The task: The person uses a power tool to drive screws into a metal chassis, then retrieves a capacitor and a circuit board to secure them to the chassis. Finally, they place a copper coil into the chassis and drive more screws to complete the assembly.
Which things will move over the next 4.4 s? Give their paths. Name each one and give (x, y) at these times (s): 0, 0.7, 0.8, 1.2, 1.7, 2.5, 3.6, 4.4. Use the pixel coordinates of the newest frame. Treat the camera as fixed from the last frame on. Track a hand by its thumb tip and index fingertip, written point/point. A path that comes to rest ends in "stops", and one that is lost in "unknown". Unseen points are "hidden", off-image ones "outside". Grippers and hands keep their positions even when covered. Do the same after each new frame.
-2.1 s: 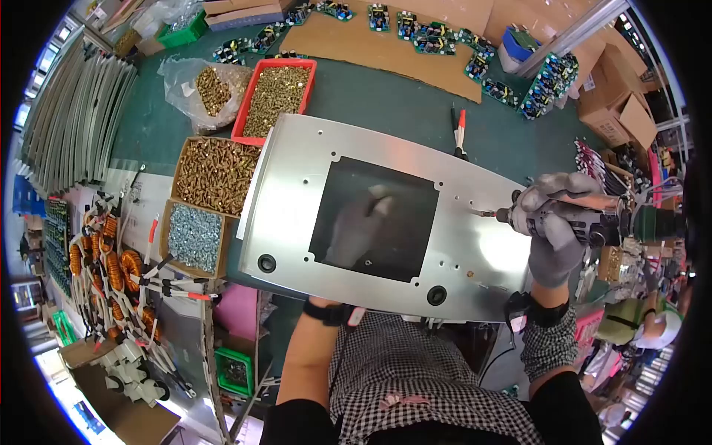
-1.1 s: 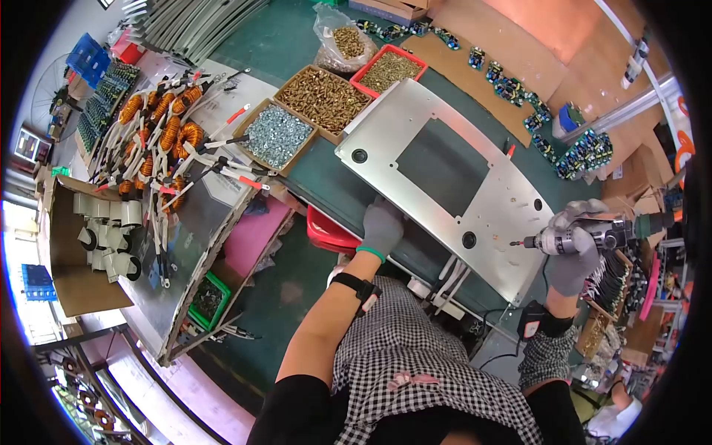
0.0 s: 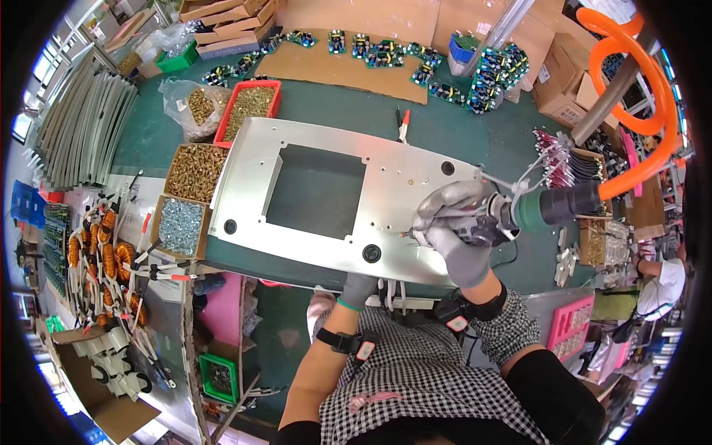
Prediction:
pneumatic screwdriver with orange hose: (495, 218) (494, 217) (492, 216) (488, 220) (486, 224) (481, 213) (444, 195) (497, 205)
left hand: (383, 259)/(383, 252) (386, 263)/(387, 244) (385, 262)/(386, 246) (384, 258)/(384, 247) (385, 257)/(388, 247) (382, 267)/(390, 250) (141, 379)/(123, 383) (101, 370)/(108, 362)
right hand: (429, 232)/(448, 195) (426, 225)/(437, 195) (425, 225)/(440, 192) (424, 226)/(442, 192) (419, 232)/(437, 200) (425, 231)/(437, 193) (427, 184)/(425, 148) (482, 206)/(487, 156)

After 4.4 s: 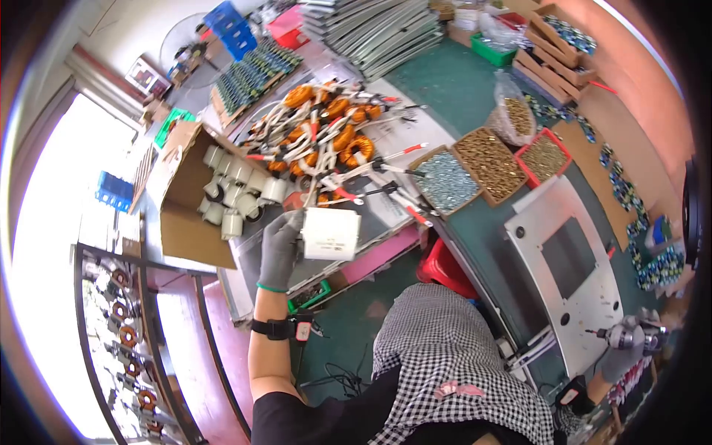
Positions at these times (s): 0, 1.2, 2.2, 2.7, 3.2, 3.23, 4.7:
pneumatic screwdriver with orange hose: (639, 336) (660, 346) (676, 279) (686, 241) hidden hidden (666, 305)
white cylindrical capacitor: (330, 234) (596, 291) (596, 291) (596, 291) (596, 291) (596, 291) (606, 293)
left hand: (297, 213)/(307, 214) (575, 302)/(571, 282) (518, 109)/(517, 107) (580, 135)/(581, 143) (628, 247)/(621, 266) (628, 248)/(622, 267) (589, 296)/(609, 274)
right hand: (636, 331)/(650, 313) (646, 344)/(661, 324) (662, 274)/(672, 268) (675, 244)/(685, 232) unknown

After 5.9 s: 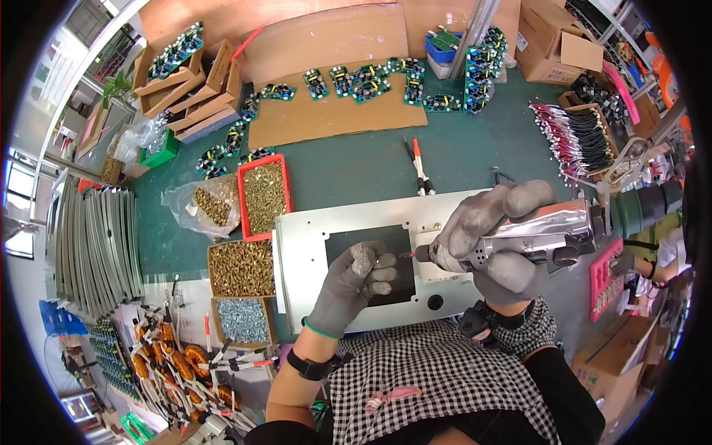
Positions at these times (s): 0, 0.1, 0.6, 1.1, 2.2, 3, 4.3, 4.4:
pneumatic screwdriver with orange hose: (545, 234) (544, 270) (534, 356) (555, 360) (492, 307) (470, 148) (438, 182) (438, 182)
white cylindrical capacitor: (432, 258) (432, 258) (432, 258) (432, 258) (436, 254) (441, 247) stops
gray taped finger sleeve: hidden hidden hidden hidden (402, 242) (309, 266) (484, 302) (485, 303)
left hand: (367, 257)/(380, 248) (366, 263)/(384, 263) (388, 285)/(401, 288) (405, 279)/(422, 286) (410, 275)/(406, 232) (317, 260)/(294, 243) (455, 331)/(452, 299) (466, 329)/(467, 297)
right hand: (495, 266)/(515, 198) (498, 288)/(515, 220) (484, 341)/(509, 280) (494, 349)/(522, 293) (444, 300)/(456, 273) (451, 165)/(459, 137) (506, 314)/(511, 308) (501, 321)/(507, 313)

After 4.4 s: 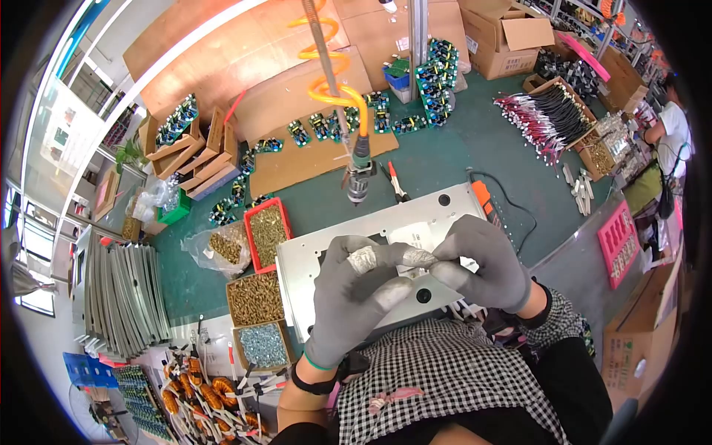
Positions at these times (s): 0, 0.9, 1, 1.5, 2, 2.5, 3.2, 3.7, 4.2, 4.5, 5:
gray taped finger sleeve: (414, 257) (408, 273) (408, 271) (410, 264) (423, 282) (413, 273) (401, 270) (400, 265) (395, 262) (401, 258) (365, 243)
left hand: (404, 282)/(396, 255) (387, 263)/(403, 268) (389, 260)/(402, 267) (391, 268)/(397, 265) (400, 284)/(403, 266) (397, 284)/(401, 269) (392, 263)/(406, 266) (375, 249)/(388, 253) (375, 249)/(393, 247) (392, 251)/(401, 252) (345, 225)/(362, 241)
right hand: (437, 272)/(440, 263) (436, 258)/(427, 255) (433, 274)/(426, 256) (437, 263)/(428, 252) (443, 261)/(425, 230) (424, 281)/(419, 260) (422, 276)/(418, 265) (425, 275)/(413, 261) (413, 268)/(404, 248) (417, 270)/(407, 256) (416, 271)/(420, 261)

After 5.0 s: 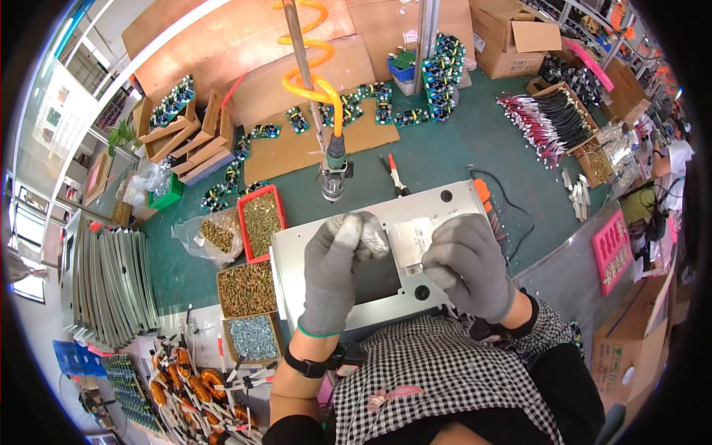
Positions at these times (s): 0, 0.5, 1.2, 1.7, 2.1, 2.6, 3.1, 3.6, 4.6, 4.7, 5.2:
gray taped finger sleeve: (374, 238) (399, 250) (382, 238) (399, 233) (410, 238) (413, 248) (405, 237) (415, 242) (412, 254) (411, 259) (420, 265)
left hand: (353, 219)/(370, 236) (384, 236)/(394, 239) (361, 215)/(382, 228) (378, 227)/(392, 233) (393, 242)/(397, 236) (376, 238)/(381, 251) (377, 234)/(382, 250) (403, 263)/(400, 238) (400, 265)/(395, 256) (398, 266)/(393, 261) (402, 273)/(403, 266)
right hand: (426, 271)/(432, 260) (419, 262)/(421, 249) (407, 258)/(410, 255) (414, 244)/(416, 231) (424, 242)/(418, 225) (436, 232)/(423, 215) (427, 248)/(411, 229) (426, 240)/(419, 245) (421, 265)/(419, 258) (421, 270)/(416, 261) (433, 260)/(423, 268)

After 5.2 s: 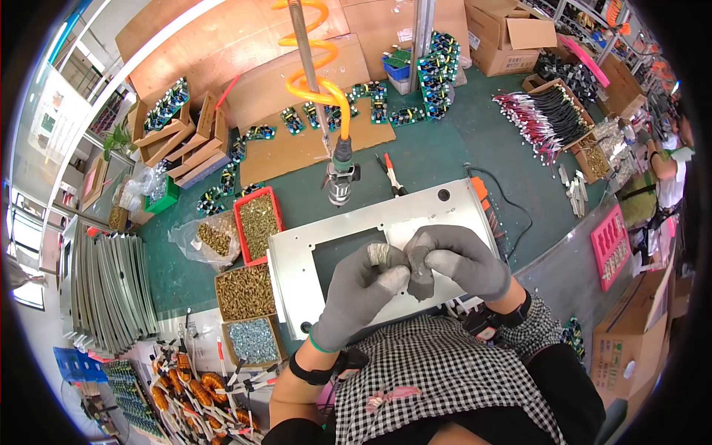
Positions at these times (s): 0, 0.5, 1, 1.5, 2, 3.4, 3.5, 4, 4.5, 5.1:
gray taped finger sleeve: (419, 267) (409, 272) (426, 291) (409, 258) (356, 252) (363, 272) (365, 272) (373, 283) (360, 287) (360, 283)
left hand: (401, 275)/(401, 268) (398, 282)/(400, 273) (401, 291)/(411, 284) (380, 266)/(389, 255) (346, 265)/(342, 256) (343, 282)/(354, 246) (348, 281)/(359, 255) (357, 295)/(350, 270) (353, 291)/(352, 265) (359, 286)/(337, 270)
right hand: (432, 261)/(422, 269) (423, 276)/(417, 274) (435, 275)/(427, 281) (428, 248)/(411, 250) (398, 257)/(404, 241) (373, 299)/(370, 292) (375, 302)/(372, 297) (380, 313)/(375, 306) (371, 314)/(367, 306) (379, 312)/(382, 303)

